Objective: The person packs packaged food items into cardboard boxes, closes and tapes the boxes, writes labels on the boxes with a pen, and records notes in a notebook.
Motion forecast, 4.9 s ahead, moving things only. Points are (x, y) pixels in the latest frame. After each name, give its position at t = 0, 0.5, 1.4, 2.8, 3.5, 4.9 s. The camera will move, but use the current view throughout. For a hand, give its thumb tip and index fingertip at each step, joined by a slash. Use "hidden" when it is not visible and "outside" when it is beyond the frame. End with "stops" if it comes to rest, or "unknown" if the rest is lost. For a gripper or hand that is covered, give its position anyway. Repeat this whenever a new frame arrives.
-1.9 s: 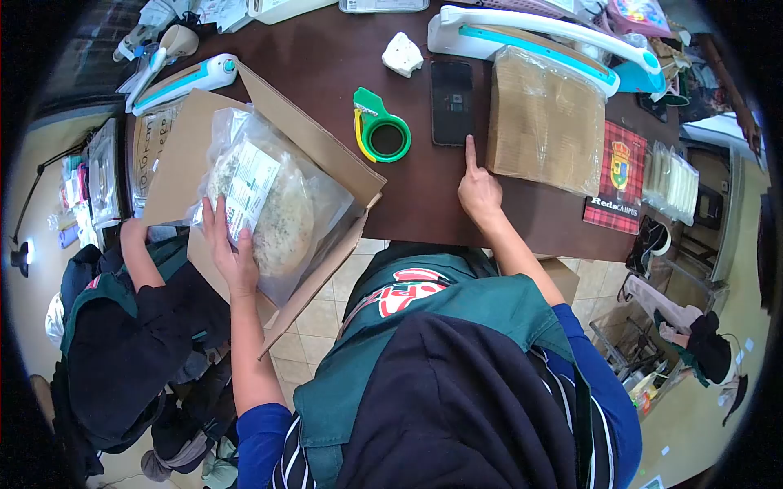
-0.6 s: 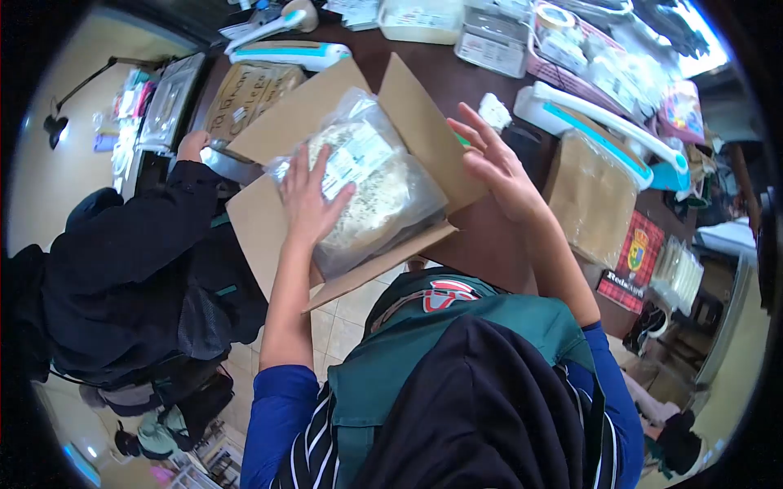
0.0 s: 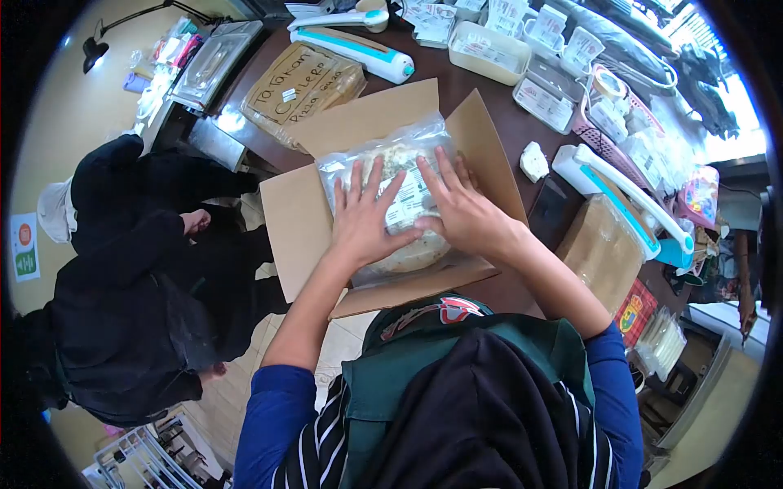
plain cardboard box with flaps: (394, 205) (394, 205) (399, 204) (414, 207) (414, 205) (404, 218)
left hand: (414, 233)/(404, 173) (412, 233)/(397, 171) (263, 239)/(264, 212) (422, 195)/(413, 144) (423, 191)/(413, 143) (419, 200)/(424, 153)
right hand: (425, 215)/(423, 165) (398, 197)/(404, 154) (494, 199)/(487, 168) (528, 276)/(552, 249) (527, 277)/(550, 250) (426, 134)/(439, 103)

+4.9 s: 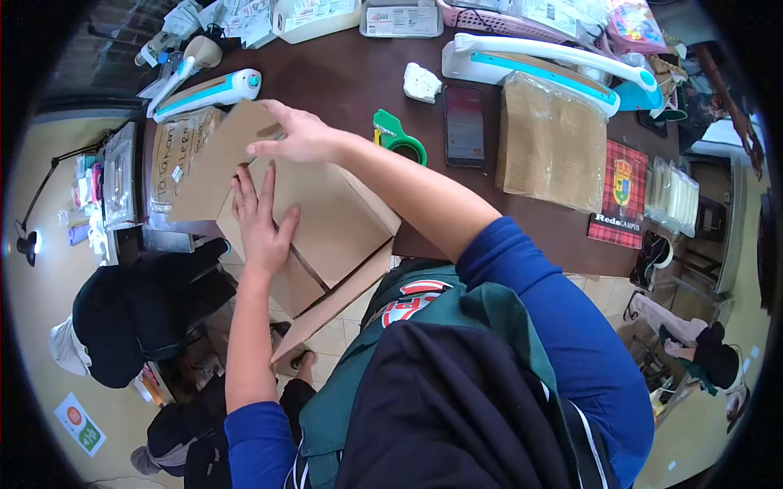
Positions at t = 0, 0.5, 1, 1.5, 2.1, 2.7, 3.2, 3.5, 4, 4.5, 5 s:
plain cardboard box with flaps: (301, 230) (311, 207) (318, 205) (323, 208) (325, 207) (324, 207) (320, 211) (317, 219) (320, 235) (321, 231) (319, 222)
left hand: (296, 210)/(270, 168) (301, 211)/(277, 169) (304, 209)/(277, 172) (300, 212)/(275, 170) (299, 209)/(276, 170) (299, 208)/(274, 169) (298, 210)/(277, 167) (301, 212)/(278, 169) (327, 221)/(299, 176) (328, 211)/(296, 173) (334, 215)/(296, 174)
right hand: (252, 153)/(260, 108) (293, 90)/(291, 134) (290, 135)/(288, 137) (491, 156)/(478, 138) (487, 131)/(476, 130) (492, 134)/(479, 136) (476, 110)/(458, 104) (290, 110)/(286, 97) (338, 155)/(328, 149) (337, 90)/(333, 135) (503, 111)/(501, 104)

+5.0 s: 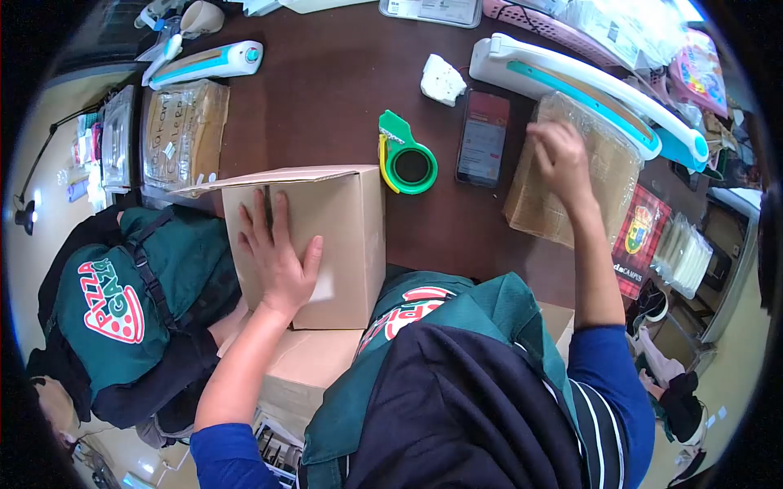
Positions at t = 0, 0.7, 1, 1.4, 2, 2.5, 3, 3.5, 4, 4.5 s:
plain cardboard box with flaps: (303, 249) (305, 240) (305, 235) (297, 249) (279, 274) (291, 267) (289, 269) (287, 283) (285, 296) (294, 301)
right hand: (531, 140)/(532, 131) (502, 186)/(501, 175) (473, 164)/(468, 149) (265, 117)/(263, 134) (257, 218)/(237, 181) (226, 206)/(237, 181) (241, 234)/(235, 183) (255, 234)/(230, 194) (331, 314)/(308, 307) (411, 337)/(412, 324)

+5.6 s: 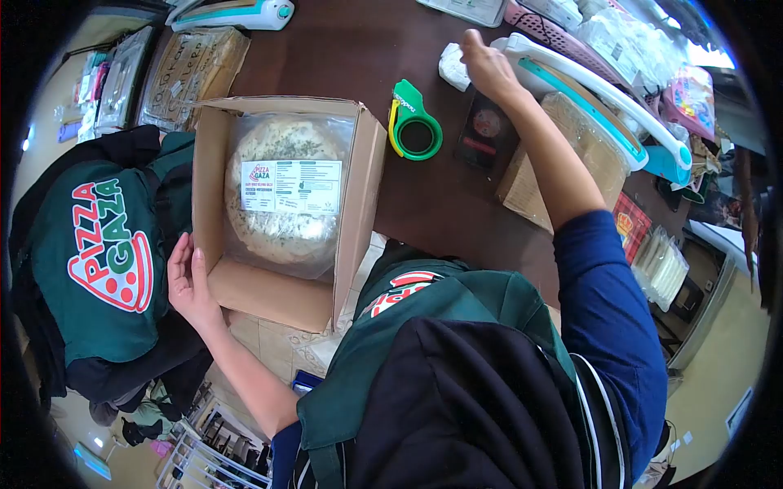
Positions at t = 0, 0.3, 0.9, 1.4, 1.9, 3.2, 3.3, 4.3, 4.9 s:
plain cardboard box with flaps: (288, 205) (290, 202) (297, 194) (282, 217) (272, 213) (276, 217) (271, 214) (294, 201) (288, 210)
plastic-wrapped pizza with white label: (288, 189) (288, 189) (288, 189) (275, 220) (287, 198) (225, 250) (225, 250) (269, 208) (230, 225)
left hand: (196, 252)/(185, 236) (195, 247)/(183, 231) (198, 247)/(187, 233) (210, 289)/(199, 284) (234, 295)/(176, 265) (228, 302)/(198, 275) (237, 305)/(215, 279) (302, 265)/(296, 263) (214, 239)/(212, 241)
right hand: (465, 47)/(468, 45) (493, 156)/(493, 145) (490, 135)/(492, 140) (218, 285)/(211, 277) (218, 248)/(214, 244) (327, 275)/(316, 274) (316, 273)/(308, 271) (386, 231)/(387, 233) (319, 277)/(316, 267)

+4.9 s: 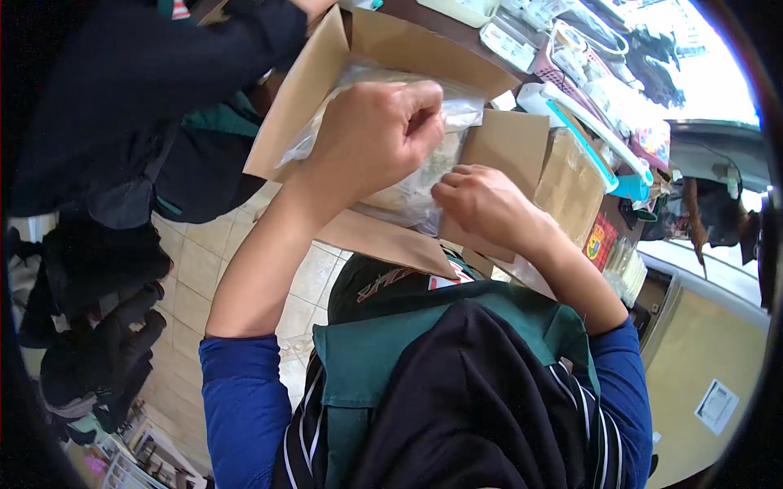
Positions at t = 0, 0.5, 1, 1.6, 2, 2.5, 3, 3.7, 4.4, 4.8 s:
plastic-wrapped pizza with white label: (389, 128) (372, 119) (411, 87) (440, 91) (434, 117) (439, 117) (412, 131) (405, 138) (394, 142) (394, 142)
left hand: (440, 114)/(422, 118) (437, 98)/(418, 102) (429, 61)/(409, 66) (441, 81)/(418, 84) (424, 138)/(421, 127) (393, 106)/(381, 80) (427, 178)/(438, 114) (425, 181)/(437, 117) (363, 111)/(334, 35) (369, 258)/(331, 122)
right hand: (450, 210)/(447, 201) (437, 221)/(433, 212) (288, 167)/(269, 156) (325, 185)/(321, 171) (560, 82)/(558, 79) (525, 84)/(521, 78) (537, 158)/(538, 145) (515, 182)/(517, 160) (539, 161)/(549, 146) (518, 99)/(538, 60)

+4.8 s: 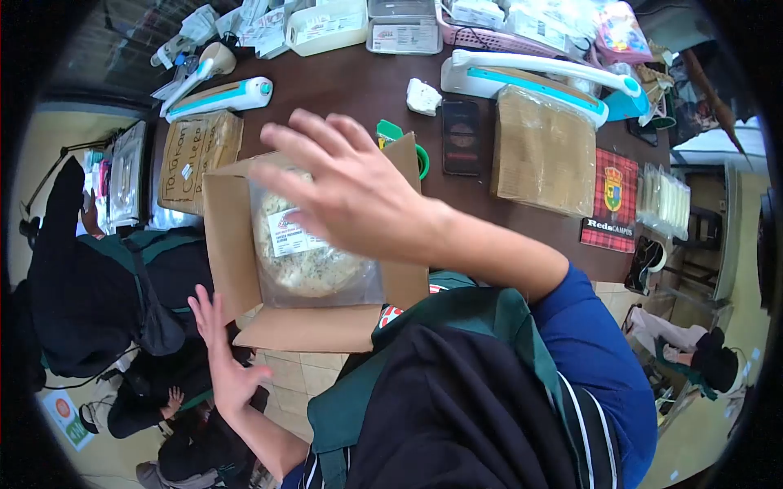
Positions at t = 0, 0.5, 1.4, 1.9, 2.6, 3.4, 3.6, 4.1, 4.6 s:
left hand: (288, 362)/(223, 292) (231, 228)/(223, 216) (237, 229)/(204, 206) (295, 335)/(242, 269) (333, 244)/(315, 202) (323, 227)/(323, 201) (296, 234)/(281, 193) (295, 230)/(274, 201) (290, 231)/(264, 203)
right hand: (296, 207)/(266, 172) (468, 195)/(468, 185) (425, 207)/(420, 186) (314, 177)/(308, 155) (434, 142)/(424, 132) (331, 202)/(344, 156) (326, 203)/(341, 156) (290, 213)/(289, 173) (286, 221)/(270, 194)

